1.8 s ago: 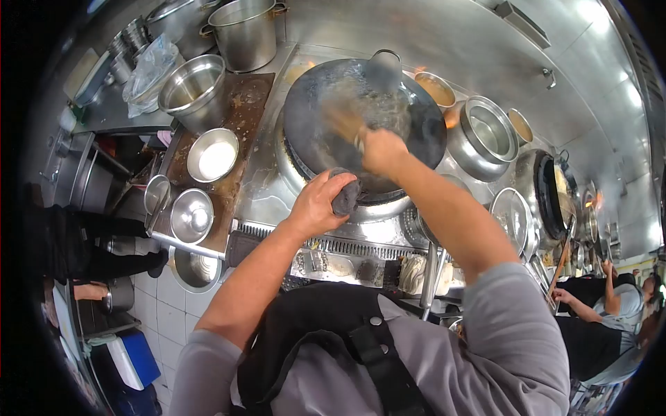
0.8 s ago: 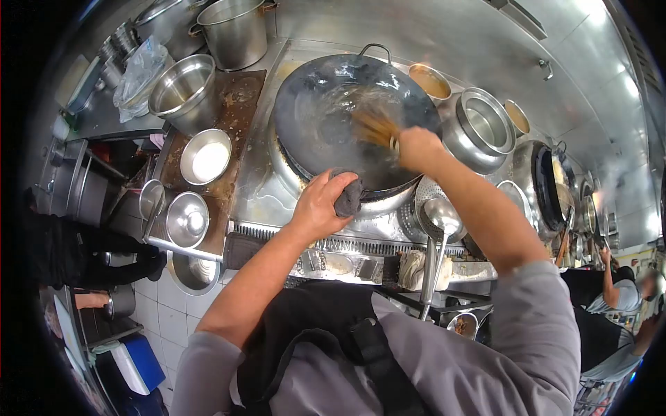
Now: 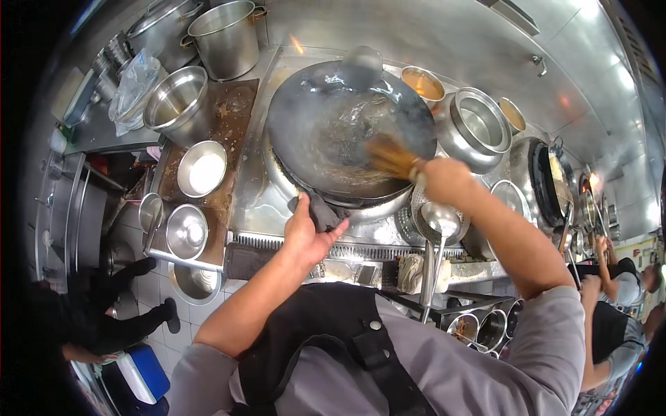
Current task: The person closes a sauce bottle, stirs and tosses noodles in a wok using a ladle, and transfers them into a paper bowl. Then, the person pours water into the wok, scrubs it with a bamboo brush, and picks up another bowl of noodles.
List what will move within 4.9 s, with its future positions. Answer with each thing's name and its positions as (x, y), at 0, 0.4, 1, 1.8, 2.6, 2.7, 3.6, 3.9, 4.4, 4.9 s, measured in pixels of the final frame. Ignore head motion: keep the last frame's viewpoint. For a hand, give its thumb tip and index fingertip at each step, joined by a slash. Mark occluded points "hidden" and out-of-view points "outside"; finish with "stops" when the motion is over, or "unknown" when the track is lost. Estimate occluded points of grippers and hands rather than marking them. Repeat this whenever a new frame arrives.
large black wok: (352, 130) (350, 129) (351, 130) (351, 128) (352, 129) (351, 128) (351, 128) (351, 126) (332, 124) (361, 103)
bamboo wok brush: (399, 161) (334, 138) (372, 130) (304, 120) (374, 172) (404, 128) (363, 166) (366, 105) (387, 261) (355, 199)
dark gray cloth: (322, 212) (321, 196) (323, 197) (321, 197) (318, 197) (319, 197) (319, 199) (316, 197) (271, 195) (300, 161)
left hand: (304, 187)/(318, 189) (326, 178)/(324, 177) (328, 180)/(325, 180) (329, 181)/(326, 182) (325, 180)/(323, 178) (326, 179)/(322, 179) (326, 180)/(321, 178) (324, 177)/(321, 176) (283, 185)/(276, 167) (321, 176)/(299, 140)
right hand: (429, 185)/(419, 167) (367, 165)/(361, 150) (394, 146)/(392, 141) (324, 150)/(325, 131) (409, 189)/(408, 183) (425, 151)/(426, 149) (395, 189)/(390, 180) (374, 131)/(377, 124) (387, 308)/(409, 289) (369, 301)/(393, 268)

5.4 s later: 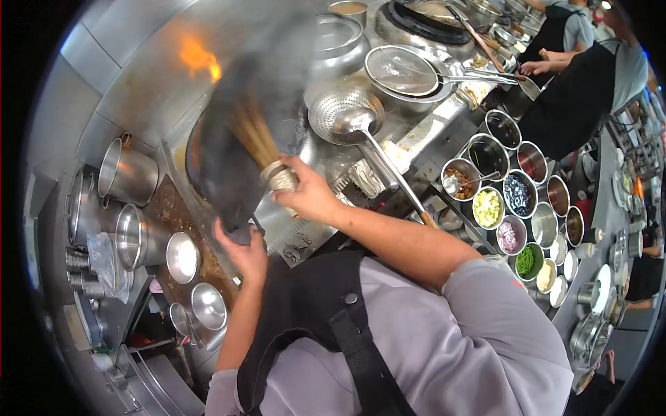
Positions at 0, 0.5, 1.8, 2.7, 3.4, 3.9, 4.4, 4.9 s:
large black wok: (245, 140) (227, 143) (232, 137) (232, 137) (232, 137) (232, 137) (238, 131) (220, 138)
bamboo wok brush: (262, 149) (285, 121) (336, 175) (231, 254) stops
dark gray cloth: (241, 232) (239, 193) (221, 303) (220, 286) (289, 346) (240, 213) (246, 191) (228, 215)
steel ladle with wooden handle: (387, 161) (387, 161) (387, 161) (378, 128) (346, 37) (327, 68) (381, 155) (378, 155)
left hand: (252, 225)/(216, 214) (238, 178)/(236, 178) (230, 291)/(219, 282) (216, 274)/(208, 269) (303, 393)/(281, 321) (214, 207)/(236, 200) (238, 169)/(252, 169) (221, 190)/(218, 188)
right hand: (278, 191)/(283, 153) (301, 176)/(303, 136) (371, 216)/(346, 188) (406, 199)/(407, 177) (358, 23)/(360, 26) (365, 57)/(371, 64) (418, 225)/(421, 212) (412, 233)/(417, 196)

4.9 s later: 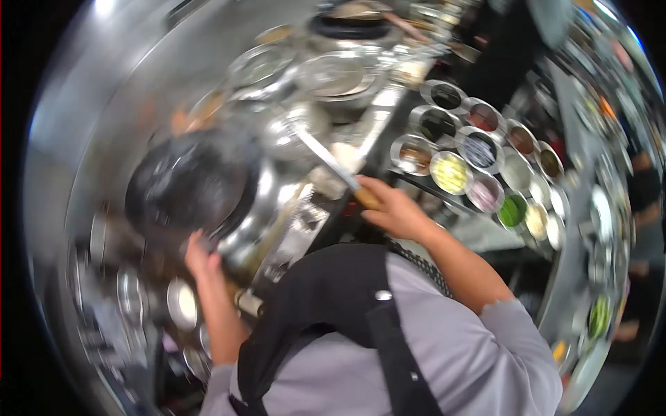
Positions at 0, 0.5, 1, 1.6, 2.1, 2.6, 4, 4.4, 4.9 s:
large black wok: (187, 183) (180, 153) (191, 178) (197, 178) stops
dark gray cloth: (206, 245) (197, 242) (222, 229) (194, 320) (217, 344) stops
steel ladle with wooden handle: (326, 156) (247, 146) (276, 121) (268, 60) (231, 95) (245, 112) (240, 131) (316, 148) (327, 154)
left hand: (197, 228)/(195, 226) (202, 231)/(175, 233) (214, 216)/(207, 217) (197, 310)/(182, 322) (202, 255)/(188, 250) (222, 193)/(221, 198) stops
right hand: (367, 211)/(361, 176) (315, 195)/(298, 165) (339, 150)/(322, 127) (268, 45)/(271, 46) (261, 68)/(257, 72) (292, 140)/(286, 123) (275, 144)/(270, 135) (375, 201)/(364, 174) (352, 210)/(344, 198)

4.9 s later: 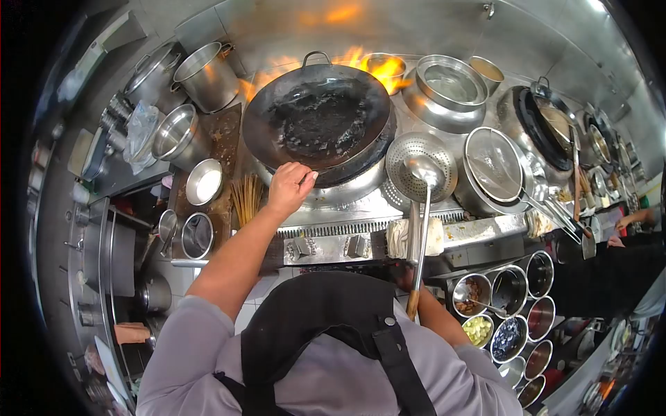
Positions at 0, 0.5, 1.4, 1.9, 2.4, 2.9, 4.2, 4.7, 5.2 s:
steel ladle with wooden handle: (426, 220) (426, 220) (177, 131) (152, 154) (175, 120) (392, 141) (426, 255) stops
left hand: (315, 174)/(309, 173) (315, 173)/(309, 174) (242, 322)/(243, 323) (224, 335)/(224, 336) (228, 324)/(228, 326) (214, 288)/(220, 283) (255, 363)/(276, 360) (312, 319)/(315, 316) (382, 371)/(385, 368)
right hand: (391, 269)/(397, 255) (382, 265)/(379, 261) (161, 197)/(171, 183) (136, 164)/(140, 164) (169, 134)/(167, 142) (389, 249)/(406, 207) (339, 397)/(345, 390) outside outside

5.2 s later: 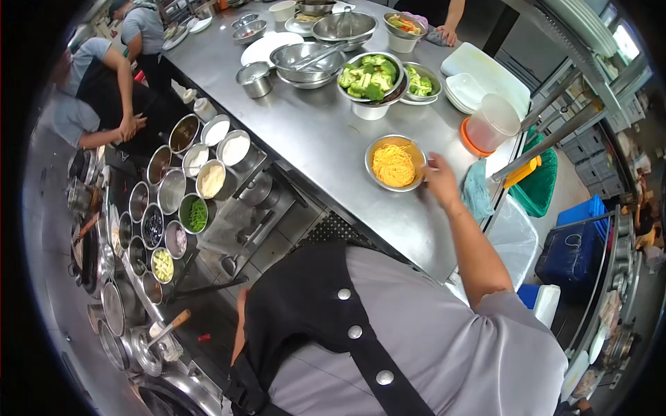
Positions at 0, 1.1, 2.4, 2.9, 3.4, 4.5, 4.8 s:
steel bowl of yellow noodles: (395, 163) (234, 259) (244, 262) (224, 287) (222, 290) (217, 400) (217, 405)
light blue rag: (478, 191) (428, 205) (471, 250) (402, 166) (335, 172) hidden hidden
left hand: (255, 288)/(253, 285) (226, 271)/(225, 263) (231, 280)/(229, 270) (219, 305)/(216, 301) (217, 315)/(217, 316) outside/(206, 413) outside
right hand: (421, 163)/(429, 152) (435, 192)/(418, 185) (483, 245)/(485, 234) (395, 152)/(394, 143) (239, 249)/(236, 247) (210, 403)/(210, 403) (207, 406)/(208, 406)

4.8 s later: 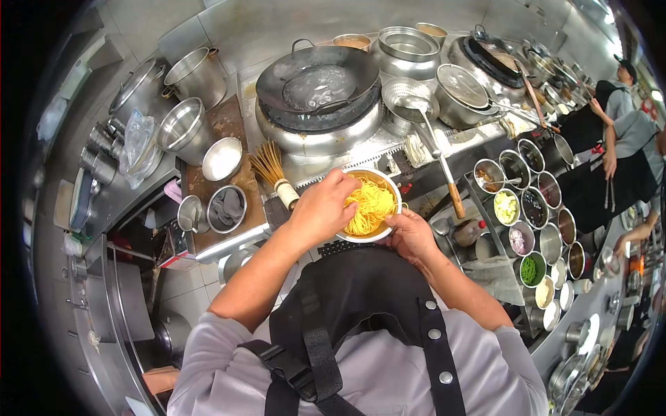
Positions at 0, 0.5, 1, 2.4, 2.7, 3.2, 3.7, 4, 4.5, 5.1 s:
steel bowl of yellow noodles: (365, 205) (397, 177) (396, 172) (390, 174) (384, 180) (387, 179) (391, 177) (387, 183) (389, 178) (387, 177)
left hand: (354, 204)/(359, 183) (396, 174)/(400, 156) (381, 171)/(387, 160) (395, 147)/(387, 134) (383, 164)/(382, 151) (389, 168)/(387, 152) (386, 170)/(386, 153) (390, 175)/(396, 160) (389, 174)/(395, 152) (356, 169)/(349, 156)
right hand: (387, 213)/(382, 208) (418, 180)/(411, 175) (419, 171)/(412, 169) (411, 177)/(404, 172) (407, 180)/(400, 176) (407, 185)/(401, 181) (413, 179)/(407, 175) (409, 186)/(401, 181) (412, 180)/(404, 175) (412, 179)/(404, 173)

